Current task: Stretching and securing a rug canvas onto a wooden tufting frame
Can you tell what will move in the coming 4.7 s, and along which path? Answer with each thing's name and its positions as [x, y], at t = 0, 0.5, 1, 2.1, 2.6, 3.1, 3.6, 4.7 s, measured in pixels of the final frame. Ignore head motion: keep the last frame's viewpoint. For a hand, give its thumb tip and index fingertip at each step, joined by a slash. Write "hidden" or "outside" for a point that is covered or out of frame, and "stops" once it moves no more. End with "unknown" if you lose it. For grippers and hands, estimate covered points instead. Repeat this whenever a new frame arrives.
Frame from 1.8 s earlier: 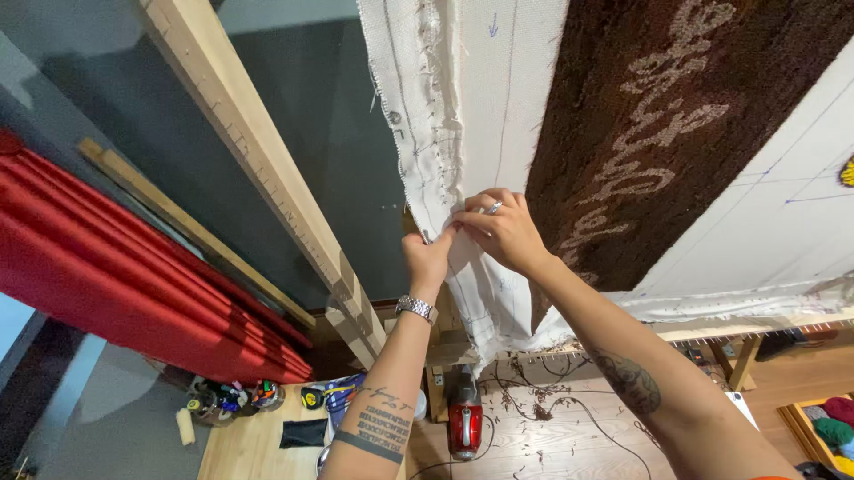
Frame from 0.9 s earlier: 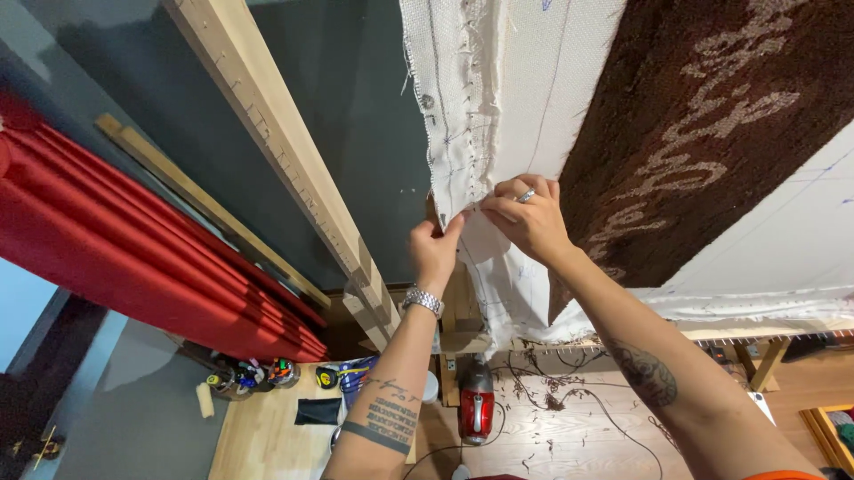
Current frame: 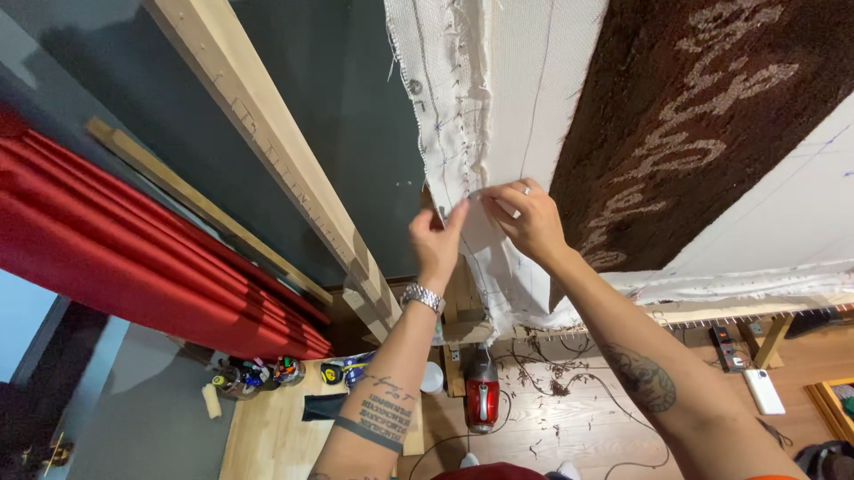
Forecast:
white rug canvas with brown tufted design: [640, 157] [638, 159] [627, 150] [630, 170] [625, 167] [624, 165] [619, 165] [564, 304]
left hand: [465, 210]/[450, 229] [482, 229]/[462, 250] [461, 221]/[444, 227] [471, 243]/[455, 264] [468, 241]/[451, 258] [471, 233]/[453, 244] [474, 224]/[461, 244] [485, 271]/[468, 287]
right hand: [489, 203]/[485, 196] [485, 210]/[484, 202] [480, 212]/[478, 209] [492, 234]/[486, 225] [487, 225]/[486, 219] [487, 220]/[489, 216] [492, 224]/[492, 217] [492, 269]/[491, 270]

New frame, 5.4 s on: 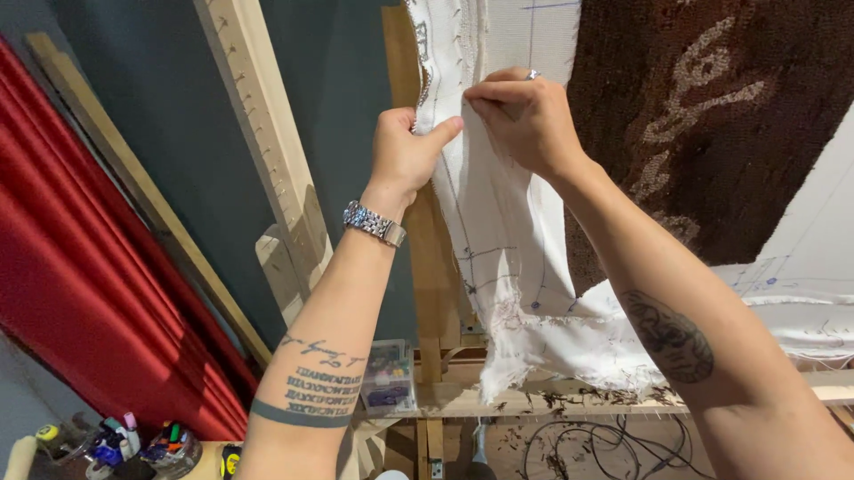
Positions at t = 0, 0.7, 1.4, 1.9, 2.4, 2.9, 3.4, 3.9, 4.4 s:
white rug canvas with brown tufted design: [638, 187] [629, 196] [635, 199] [622, 209] [623, 213] [624, 212] [634, 223] [633, 227] [624, 232]
left hand: [460, 121]/[425, 142] [451, 120]/[421, 146] [455, 120]/[418, 148] [458, 152]/[415, 182] [466, 165]/[448, 189] [449, 162]/[435, 186] [457, 181]/[437, 149] [473, 199]/[458, 217] [464, 194]/[454, 208]
right hand: [473, 102]/[466, 97] [472, 128]/[470, 114] [473, 127]/[476, 122] [474, 131]/[471, 130] [471, 147]/[462, 143] [471, 160]/[469, 154] [472, 159]/[468, 153] [476, 176]/[471, 172] [473, 175]/[467, 176]

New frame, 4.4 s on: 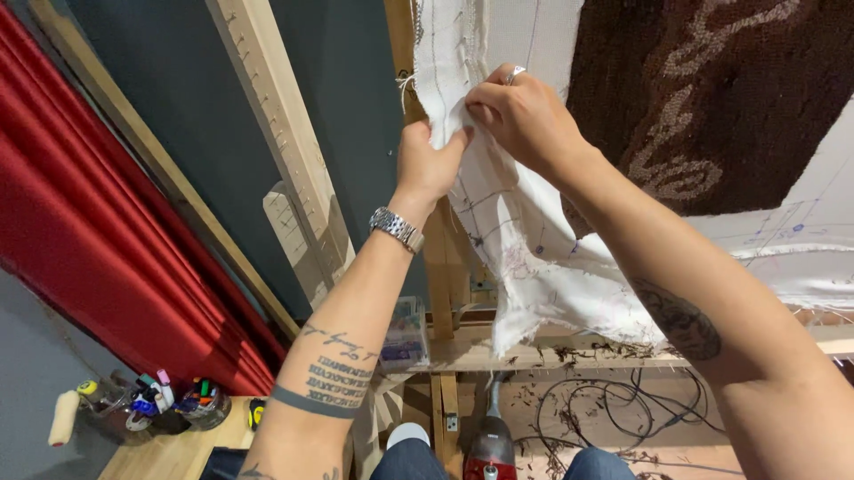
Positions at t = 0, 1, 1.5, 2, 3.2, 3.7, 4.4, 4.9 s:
white rug canvas with brown tufted design: [638, 160] [635, 169] [629, 174] [627, 170] [608, 183] [607, 189] [615, 186] [617, 185]
left hand: [469, 130]/[459, 145] [485, 153]/[450, 184] [467, 155]/[452, 174] [468, 158]/[442, 189] [463, 185]/[452, 206] [491, 210]/[481, 219] [468, 210]/[452, 233] [476, 233]/[461, 251]
right hand: [478, 107]/[471, 109] [484, 130]/[479, 132] [480, 131]/[474, 125] [478, 148]/[477, 137] [480, 162]/[480, 153] [478, 179]/[479, 178] [481, 181]/[484, 178] [490, 208]/[489, 205]

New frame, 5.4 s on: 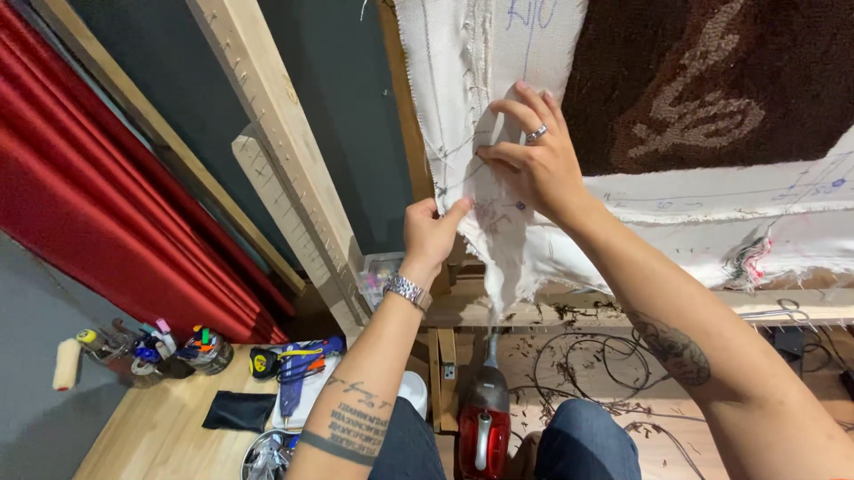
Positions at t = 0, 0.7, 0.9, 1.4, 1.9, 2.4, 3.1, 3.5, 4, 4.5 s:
white rug canvas with brown tufted design: [632, 136] [649, 144] [664, 145] [669, 150] [670, 153] [668, 150] [647, 150] [629, 147] [623, 150] [624, 155]
left hand: [462, 205]/[457, 211] [472, 215]/[452, 214] [513, 233]/[454, 230] [578, 276]/[543, 290] [610, 259]/[582, 268] [603, 260]/[578, 269] [591, 265]/[565, 269] [584, 256]/[566, 259] [585, 258]/[564, 263] [579, 241]/[581, 265]
right hand: [480, 155]/[481, 151] [497, 191]/[483, 169] [554, 245]/[560, 232] [618, 266]/[615, 282] [653, 269]/[639, 271] [651, 276]/[645, 268] [605, 246]/[608, 271] [597, 243]/[600, 268] [599, 255]/[602, 264] [594, 256]/[598, 265]

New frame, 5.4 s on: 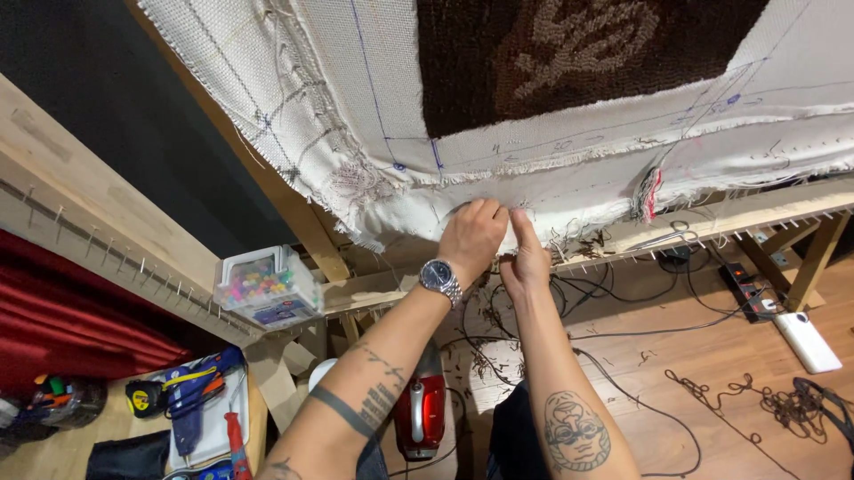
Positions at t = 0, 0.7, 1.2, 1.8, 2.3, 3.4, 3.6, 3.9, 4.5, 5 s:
white rug canvas with brown tufted design: [523, 104] [515, 107] [517, 107] [510, 108] [507, 111] [506, 111] [505, 112] [511, 113] [509, 119] [507, 119]
left hand: [498, 221]/[496, 228] [491, 215]/[491, 224] [493, 215]/[496, 220] [499, 209]/[503, 213] [511, 213]/[511, 217] [515, 208]/[525, 199] [524, 210]/[526, 204] [531, 211]/[529, 214] stops
right hand: [508, 218]/[510, 222] [510, 202]/[509, 216] [504, 203]/[507, 232] [502, 212]/[509, 237] [513, 209]/[527, 231] [527, 206]/[534, 223] [529, 201]/[530, 214] [532, 206]/[526, 211] [550, 216]/[548, 217] [545, 219]/[551, 223]

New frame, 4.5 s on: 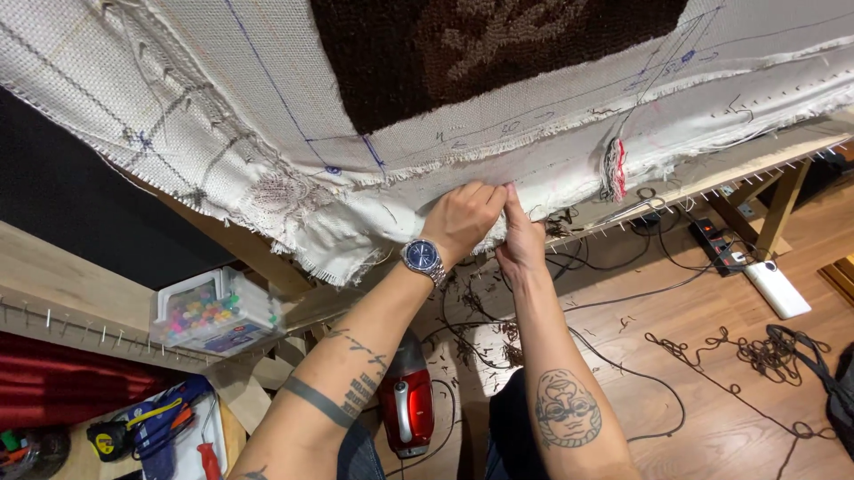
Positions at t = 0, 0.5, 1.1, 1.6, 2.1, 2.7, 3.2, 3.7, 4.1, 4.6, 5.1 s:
white rug canvas with brown tufted design: [454, 101] [453, 100] [453, 99] [454, 96] [462, 101] [463, 94] [456, 93] [465, 101] [471, 105] [463, 98] [456, 98]
left hand: [492, 201]/[494, 202] [493, 198]/[493, 201] [494, 202]/[495, 202] [503, 205]/[506, 209] [504, 198]/[508, 203] [517, 193]/[524, 191] [520, 189]/[522, 187] [531, 196]/[531, 201] [533, 191]/[534, 199] [532, 192]/[532, 200] [550, 186]/[552, 182]
right hand: [510, 204]/[509, 204] [506, 205]/[514, 207] [504, 198]/[501, 203] [525, 201]/[516, 194] [523, 187]/[536, 195] [532, 200]/[539, 188] [525, 194]/[531, 184] [549, 191]/[546, 185] [561, 181]/[561, 192] [547, 197]/[558, 186] [542, 200]/[546, 191]

